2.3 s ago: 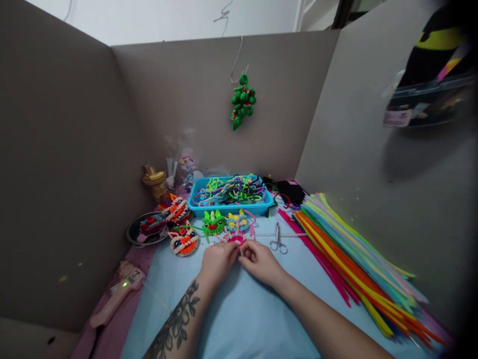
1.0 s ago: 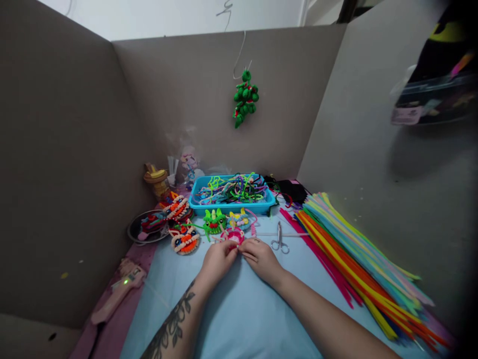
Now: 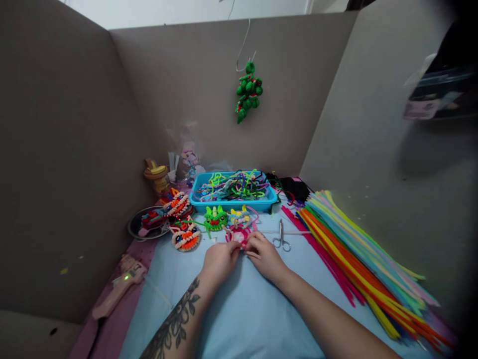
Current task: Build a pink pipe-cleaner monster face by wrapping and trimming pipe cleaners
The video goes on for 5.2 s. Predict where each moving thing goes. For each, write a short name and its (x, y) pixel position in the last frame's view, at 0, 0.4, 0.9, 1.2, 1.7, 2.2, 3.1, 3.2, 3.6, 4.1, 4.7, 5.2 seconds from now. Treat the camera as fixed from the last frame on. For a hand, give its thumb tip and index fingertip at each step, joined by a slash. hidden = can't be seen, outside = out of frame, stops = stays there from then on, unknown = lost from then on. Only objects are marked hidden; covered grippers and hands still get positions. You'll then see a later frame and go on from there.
pink pipe-cleaner monster face: (239, 236) (237, 237) (236, 234) (239, 236) (240, 237) (237, 237) (237, 238) (237, 236) (238, 237) (238, 237) (241, 239) (248, 243)
left hand: (238, 250)/(242, 247) (243, 251)/(247, 247) (242, 241)/(242, 242) (242, 243)/(244, 243) (239, 247)/(239, 243) (241, 247)/(244, 245) (242, 249)/(243, 252) (242, 249)/(243, 252) (242, 248)/(242, 249) (242, 249)/(243, 252) (242, 251)/(241, 255) (245, 256)/(244, 259)
right hand: (250, 252)/(247, 254) (246, 251)/(246, 261) (247, 250)/(247, 257) (246, 244)/(247, 248) (249, 238)/(248, 243) (246, 243)/(240, 244) (247, 245)/(244, 250) (247, 245)/(245, 249) (247, 242)/(243, 244) (249, 242)/(245, 247) (248, 239)/(250, 245) (253, 232)/(254, 234)

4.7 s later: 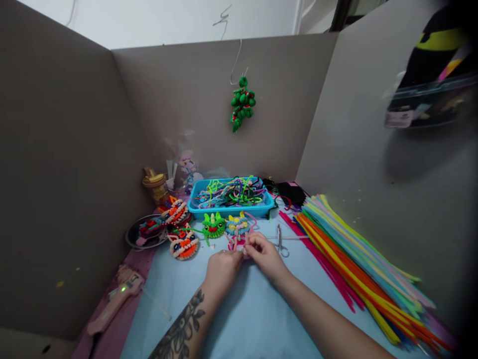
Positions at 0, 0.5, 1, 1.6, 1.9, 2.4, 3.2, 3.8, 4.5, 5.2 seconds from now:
pink pipe-cleaner monster face: (240, 245) (247, 250) (244, 251) (241, 248) (244, 254) (232, 252) (232, 256) (235, 265) stops
small metal scissors: (280, 242) (280, 242) (280, 242) (280, 242) (280, 240) (281, 237) (276, 229) (255, 264) stops
left hand: (241, 258)/(240, 262) (244, 263)/(243, 266) (236, 247)/(237, 251) (244, 252)/(247, 251) (238, 243)/(241, 247) (226, 237)/(225, 240) (227, 239)/(227, 245) (239, 245)/(236, 248) (239, 251)/(239, 254) (238, 249)/(238, 256)
right hand: (247, 245)/(249, 252) (251, 238)/(253, 240) (248, 240)/(250, 242) (245, 242)/(247, 246) (265, 234)/(262, 234) (288, 248)/(291, 246) (278, 238)/(280, 239) (261, 283)/(263, 274) (258, 285)/(264, 277) (261, 285)/(267, 279)

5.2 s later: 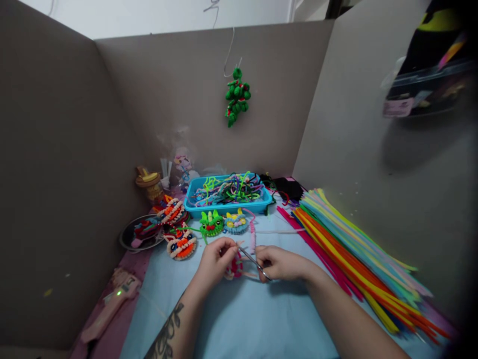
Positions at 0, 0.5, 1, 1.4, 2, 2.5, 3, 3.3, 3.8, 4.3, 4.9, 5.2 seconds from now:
small metal scissors: (254, 261) (252, 261) (253, 262) (252, 263) (252, 261) (253, 261) (256, 267) (253, 269) (255, 267) (258, 264) (256, 271) (255, 271)
left hand: (237, 248)/(237, 254) (236, 245)/(235, 252) (236, 245)/(236, 251) (235, 245)/(235, 252) (234, 245)/(234, 251) (233, 246)/(234, 251) (236, 247)/(240, 238) (237, 249)/(239, 256) (238, 251)/(237, 261) (237, 251)/(237, 261) (238, 252)/(238, 262) (239, 252)/(240, 264)
right hand: (260, 283)/(267, 276) (260, 275)/(262, 274) (261, 284)/(261, 275) (261, 284)/(262, 274) (261, 282)/(264, 274) (265, 280)/(266, 273) (262, 283)/(264, 282) (262, 287)/(262, 285) (267, 288)/(263, 278) (269, 280)/(270, 273) (269, 295)/(253, 283) (266, 295)/(250, 277)

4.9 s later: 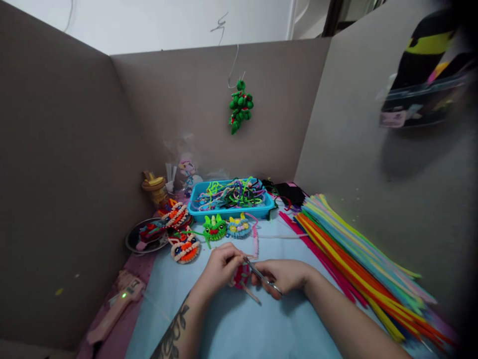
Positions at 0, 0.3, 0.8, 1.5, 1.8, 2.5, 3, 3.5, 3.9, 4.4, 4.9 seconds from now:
pink pipe-cleaner monster face: (240, 275) (242, 276) (241, 274) (243, 276) (241, 274) (241, 275) (237, 267) (234, 257) (234, 257) (234, 257) (227, 265)
small metal scissors: (259, 275) (258, 275) (257, 268) (259, 265) (254, 263) (255, 265) (277, 233) (276, 235) (250, 262) (275, 224) (286, 237)
left hand: (241, 255)/(242, 266) (243, 255)/(244, 268) (241, 254)/(245, 254) (243, 257)/(246, 259) (241, 255)/(245, 256) (240, 255)/(243, 257) (237, 250)/(240, 252) (244, 258)/(235, 230) (266, 287)/(258, 263) (223, 245)/(227, 232) (209, 263)/(220, 251)
right hand: (273, 299)/(256, 287) (269, 299)/(253, 281) (269, 295)/(253, 285) (267, 285)/(251, 282) (263, 277)/(262, 287) (257, 282)/(252, 284) (275, 246)/(263, 247) (264, 237)/(275, 249) (241, 271)/(245, 279) (276, 235)/(277, 239) (245, 272)/(233, 263)

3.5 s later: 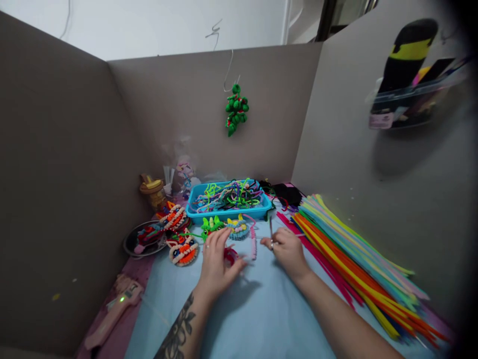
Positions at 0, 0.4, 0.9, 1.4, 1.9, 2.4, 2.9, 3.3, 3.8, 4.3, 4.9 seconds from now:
pink pipe-cleaner monster face: (231, 258) (231, 258) (231, 258) (225, 266) (230, 265) (255, 234) (270, 220) (238, 254) (238, 266) (237, 262) (233, 252)
small metal scissors: (271, 235) (246, 262) (271, 225) (281, 237) stops
left hand: (241, 259)/(232, 231) (262, 287)/(255, 264) (220, 246)/(224, 234) (207, 265)/(217, 253) (215, 257)/(222, 251) (215, 253)/(221, 244) (221, 244)/(221, 243) (237, 268)/(230, 228) (225, 249)/(229, 237) (222, 242)/(218, 228) (228, 243)/(229, 241)
right hand: (261, 238)/(272, 250) (238, 272)/(242, 280) (273, 235)/(274, 240) (243, 274)/(231, 264) (240, 279)/(234, 273) (262, 233)/(258, 237) (278, 221)/(273, 218) (250, 256)/(248, 260) (252, 263)/(248, 270) (254, 260)/(246, 267) (250, 258)/(238, 254)

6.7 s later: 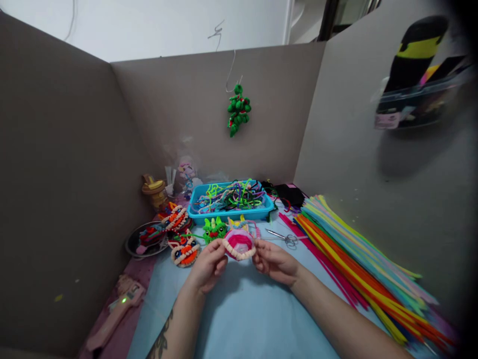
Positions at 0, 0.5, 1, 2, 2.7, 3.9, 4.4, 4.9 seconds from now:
pink pipe-cleaner monster face: (240, 244) (249, 255) (245, 252) hidden (252, 261) hidden hidden (240, 256)
tangle of multicolored pipe-cleaner scraps: (232, 196) (232, 196) (232, 196) (226, 192) (238, 183) (218, 186) stops
left hand: (228, 244)/(228, 249) (245, 257)/(248, 266) (239, 259)/(244, 265) unknown
right hand: (260, 250)/(254, 246) (264, 248)/(250, 242) (275, 233)/(272, 232) (203, 209)/(201, 208) (239, 180)/(242, 180) (205, 207)/(206, 205) (199, 202)/(200, 199) (200, 192)/(199, 194)

